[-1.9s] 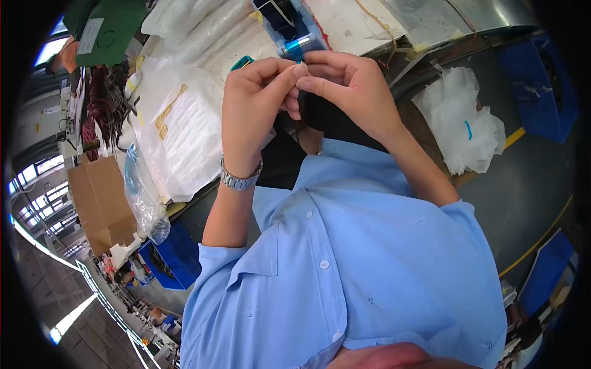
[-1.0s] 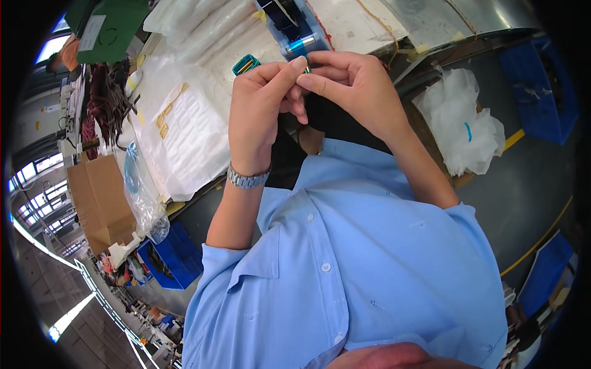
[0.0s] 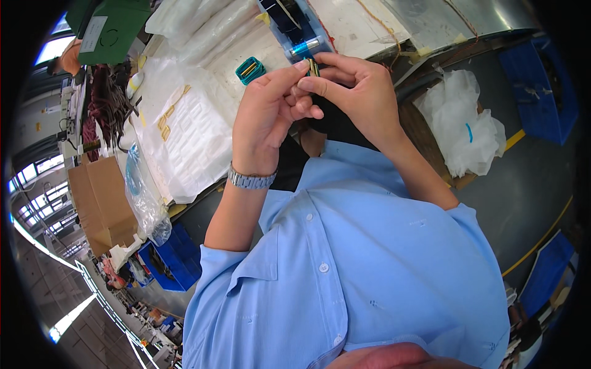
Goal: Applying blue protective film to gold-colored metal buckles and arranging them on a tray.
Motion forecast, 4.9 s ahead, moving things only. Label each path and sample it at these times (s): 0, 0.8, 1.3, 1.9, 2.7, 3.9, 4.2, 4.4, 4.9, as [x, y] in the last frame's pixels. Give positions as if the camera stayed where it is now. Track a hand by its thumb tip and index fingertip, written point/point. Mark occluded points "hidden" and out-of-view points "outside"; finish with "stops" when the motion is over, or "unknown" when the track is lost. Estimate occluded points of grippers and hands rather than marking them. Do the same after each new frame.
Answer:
gold metal buckle: [313, 69] [315, 110] [309, 131] [272, 89] hidden [247, 66] stops
gold metal buckle: [166, 133] [166, 133] [166, 133] [166, 133] [166, 133] [166, 133] [166, 133] [161, 129] [237, 130]
strip of blue protective film: [304, 52] [300, 47] [300, 47] [300, 47] [305, 44] [332, 75] [331, 78] [324, 80] [322, 81]
left hand: [295, 61]/[304, 82] [309, 109]/[313, 116] [304, 139]/[302, 138] [270, 106]/[256, 85] [279, 29]/[272, 24] [154, 104]/[152, 104] [165, 132]/[164, 131] [166, 135]/[165, 133] [220, 129]/[231, 117]
right hand: [308, 79]/[312, 58] [318, 130]/[301, 95] [308, 125]/[298, 119] [282, 91]/[277, 79] [303, 35]/[316, 36] [349, 115]/[347, 117] [345, 118]/[343, 121] [340, 117]/[339, 122] [337, 120]/[334, 125]

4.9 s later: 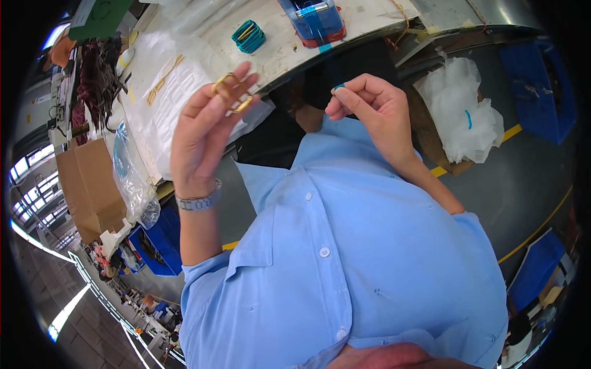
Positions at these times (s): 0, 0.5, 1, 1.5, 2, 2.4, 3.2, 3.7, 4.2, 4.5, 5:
gold metal buckle: [233, 93] [329, 77] [329, 75] [326, 76] [324, 74] [324, 74] [331, 71] [327, 66] [322, 55] [326, 47] [319, 41]
strip of blue protective film: [326, 51] [321, 51] [321, 50] [320, 50] [317, 50] [318, 49] [322, 43] [320, 41] [316, 32] [317, 28] [313, 27]
left hand: [213, 97]/[226, 84] [311, 78]/[322, 74] [315, 73]/[326, 72] [309, 74]/[322, 73] [309, 71]/[320, 73] [310, 71]/[322, 73] [327, 70]/[338, 75] [323, 67]/[334, 75] [317, 60]/[326, 68] [319, 59]/[323, 68] [320, 64]/[314, 56]
right hand: [341, 92]/[337, 97] [339, 94]/[333, 97] [339, 95]/[333, 92] [338, 85]/[330, 95] [340, 83]/[315, 92] [346, 81]/[328, 85] [352, 80]/[338, 85] [348, 80]/[333, 85] [323, 76]/[324, 40] [322, 63]/[321, 39] [319, 56]/[316, 45]

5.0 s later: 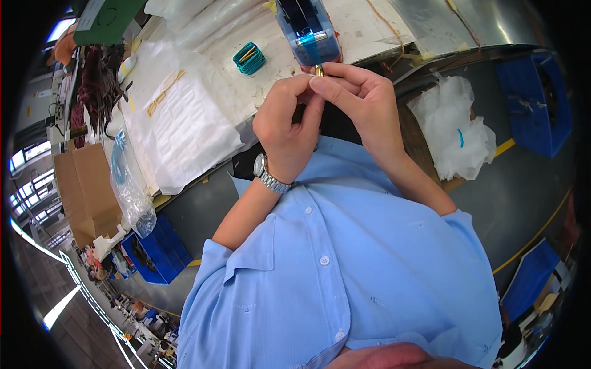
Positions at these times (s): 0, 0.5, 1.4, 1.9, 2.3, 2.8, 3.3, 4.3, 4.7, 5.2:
gold metal buckle: [319, 73] [315, 66] [317, 59] [316, 68] [313, 69] [314, 69] [307, 73] [312, 65] [313, 62] [325, 69]
strip of blue protective film: [314, 53] [310, 47] [311, 44] [311, 48] [310, 46] [311, 46] [310, 48] [309, 44] [309, 44] [306, 38]
left hand: [319, 90]/[313, 82] [313, 72]/[314, 72] [313, 58]/[320, 68] [319, 60]/[319, 78] [311, 57]/[309, 81] [304, 56]/[307, 78] [300, 68]/[308, 82] [301, 54]/[302, 76] [305, 73]/[300, 62] [318, 77]/[316, 70]
right hand: [317, 83]/[316, 70] [327, 75]/[320, 62] [319, 74]/[313, 58] [318, 78]/[313, 67] [317, 83]/[312, 54] [312, 83]/[309, 56] [311, 90]/[308, 60] [311, 80]/[310, 55] [311, 74]/[310, 53] [318, 83]/[320, 66]

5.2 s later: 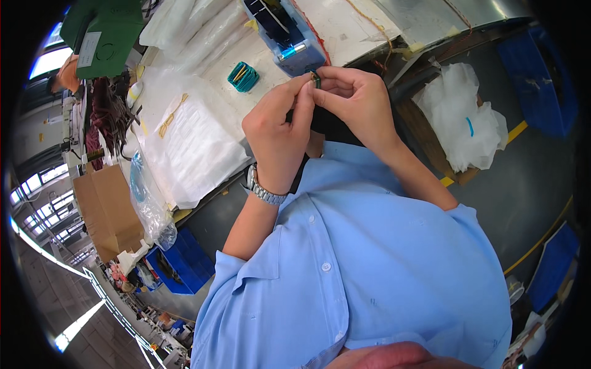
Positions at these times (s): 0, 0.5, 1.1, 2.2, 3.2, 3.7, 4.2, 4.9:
gold metal buckle: [315, 80] [307, 133] [290, 142] [268, 131] [241, 73] [241, 70] stops
left hand: [308, 90]/[306, 83] [303, 119]/[301, 119] [271, 135]/[287, 135] [278, 136]/[264, 118] [251, 72]/[243, 69] [251, 71]/[243, 61] [249, 64]/[242, 51] [245, 64]/[238, 54]
right hand: [310, 95]/[312, 78] [314, 143]/[306, 110] [302, 154]/[286, 121] [280, 111]/[279, 111] [263, 88]/[254, 100] [260, 69]/[249, 86] [257, 54]/[249, 71] [254, 61]/[247, 75]

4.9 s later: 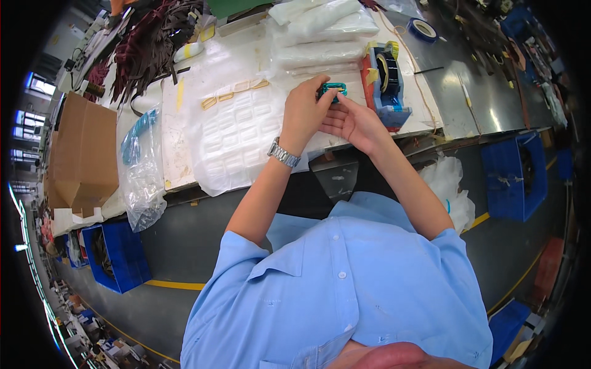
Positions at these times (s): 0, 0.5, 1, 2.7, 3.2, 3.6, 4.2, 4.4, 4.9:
gold metal buckle: [209, 102] [209, 102] hidden [258, 104] [371, 130] [378, 125] [383, 159] [380, 158] [378, 157]
strip of blue protective film: [393, 109] [393, 109] [393, 109] [382, 104] [395, 113] [382, 138] stops
white plastic tray sheet: [240, 134] [240, 134] [246, 133] [256, 157] stops
left hand: [333, 90]/[327, 79] [268, 83]/[265, 80] [218, 87]/[217, 83] [255, 102]/[257, 112] [364, 128]/[368, 134] [372, 125]/[376, 126] [382, 163]/[379, 165] stops
right hand: [340, 92]/[321, 99] [339, 123]/[325, 121] [304, 152]/[280, 148] [390, 99]/[386, 102] [396, 128]/[395, 129] [384, 164]/[382, 168] [385, 171]/[380, 168] [384, 173]/[380, 167] [388, 166]/[378, 163]

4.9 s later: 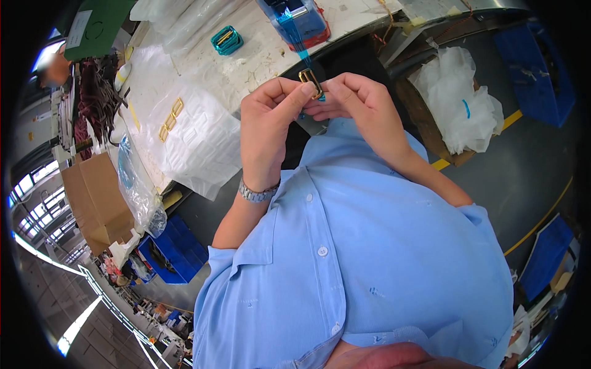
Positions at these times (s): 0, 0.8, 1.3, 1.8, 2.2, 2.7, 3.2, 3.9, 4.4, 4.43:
gold metal buckle: [310, 84] [321, 83] [317, 74] [316, 62] [311, 59] [302, 49] [299, 42] stops
strip of blue protective film: [303, 54] [306, 49] [305, 45] [305, 39] [300, 37] [292, 28] [290, 25] [291, 29] [289, 25] [288, 25]
left hand: [308, 87]/[311, 93] [304, 75]/[318, 80] [308, 73]/[323, 77] [308, 68]/[322, 68] [310, 79]/[308, 69] [297, 47]/[301, 50] [294, 38]/[299, 51] [294, 39]/[299, 57] [283, 44]/[295, 56] [282, 44]/[294, 57]
right hand: [327, 91]/[318, 90] [334, 83]/[320, 89] [329, 93]/[322, 95] [316, 79]/[310, 51] [312, 67]/[306, 55] [315, 63]/[305, 53] [300, 55]/[291, 40] [299, 54]/[291, 44] [296, 59]/[294, 41] [296, 60]/[294, 42]

